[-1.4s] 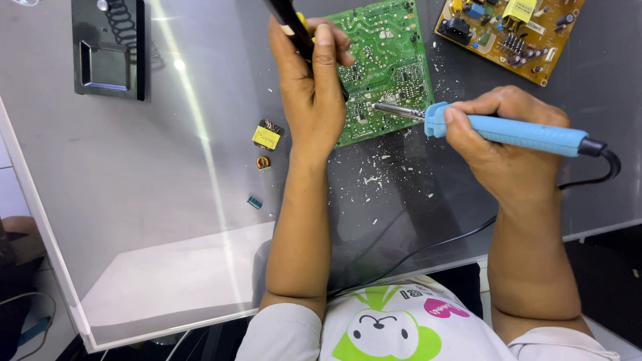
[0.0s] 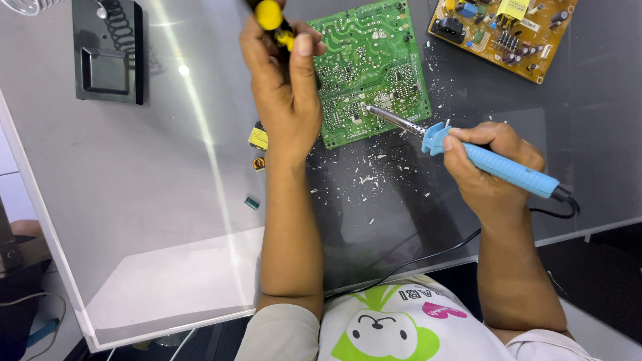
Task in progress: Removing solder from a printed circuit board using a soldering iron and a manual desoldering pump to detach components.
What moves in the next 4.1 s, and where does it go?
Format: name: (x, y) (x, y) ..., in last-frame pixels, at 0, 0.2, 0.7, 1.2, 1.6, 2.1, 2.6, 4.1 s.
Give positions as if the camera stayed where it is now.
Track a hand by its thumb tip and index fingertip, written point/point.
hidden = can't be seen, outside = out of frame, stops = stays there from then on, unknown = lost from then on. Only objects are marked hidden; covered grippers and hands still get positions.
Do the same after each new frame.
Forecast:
blue soldering iron: (466, 153) (466, 156) (463, 165) (463, 166) (465, 162) (511, 159) (485, 161) (474, 110)
black and yellow desoldering pump: (280, 35) (274, 35) (276, 44) (304, 42) (322, 40) (310, 56) (205, 103) (250, 37)
green circuit board: (367, 74) (367, 74) (367, 74) (367, 74) (367, 74) (382, 77) (364, 75) (364, 75)
left hand: (300, 40)/(279, 6) (285, 39)/(283, 8) (241, 49)/(304, 29) (323, 46)/(329, 26) (344, 49)/(349, 25) (310, 64)/(349, 68) (97, 152)/(238, 134) (266, 35)/(259, 4)
right hand: (450, 135)/(459, 137) (451, 139)/(459, 140) (450, 152)/(459, 153) (450, 153)/(459, 154) (458, 148)/(459, 150) (527, 151)/(522, 153) (497, 153)/(494, 154) (498, 100)/(475, 104)

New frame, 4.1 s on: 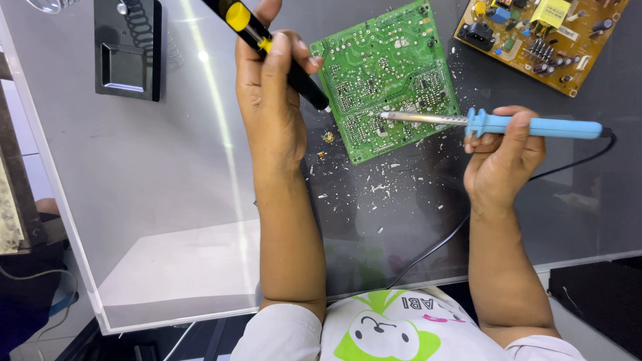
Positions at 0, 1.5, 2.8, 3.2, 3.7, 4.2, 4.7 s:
blue soldering iron: (497, 124) (481, 136) (480, 121) (482, 110) (470, 134) (462, 147) (459, 143)
black and yellow desoldering pump: (263, 43) (261, 46) (269, 45) (268, 46) (266, 47) (280, 44) (294, 44)
left hand: (280, 42)/(274, 8) (275, 35)/(292, 32) (283, 36)/(300, 31) (283, 36)/(295, 17) (279, 36)/(297, 21) (305, 45)/(303, 13) (317, 42)/(321, 17)
right hand: (523, 115)/(498, 118) (501, 134)/(482, 129) (487, 114)/(483, 110) (481, 107)/(476, 102) (481, 127)/(484, 126) (473, 141)/(466, 142) (475, 134)/(464, 135)

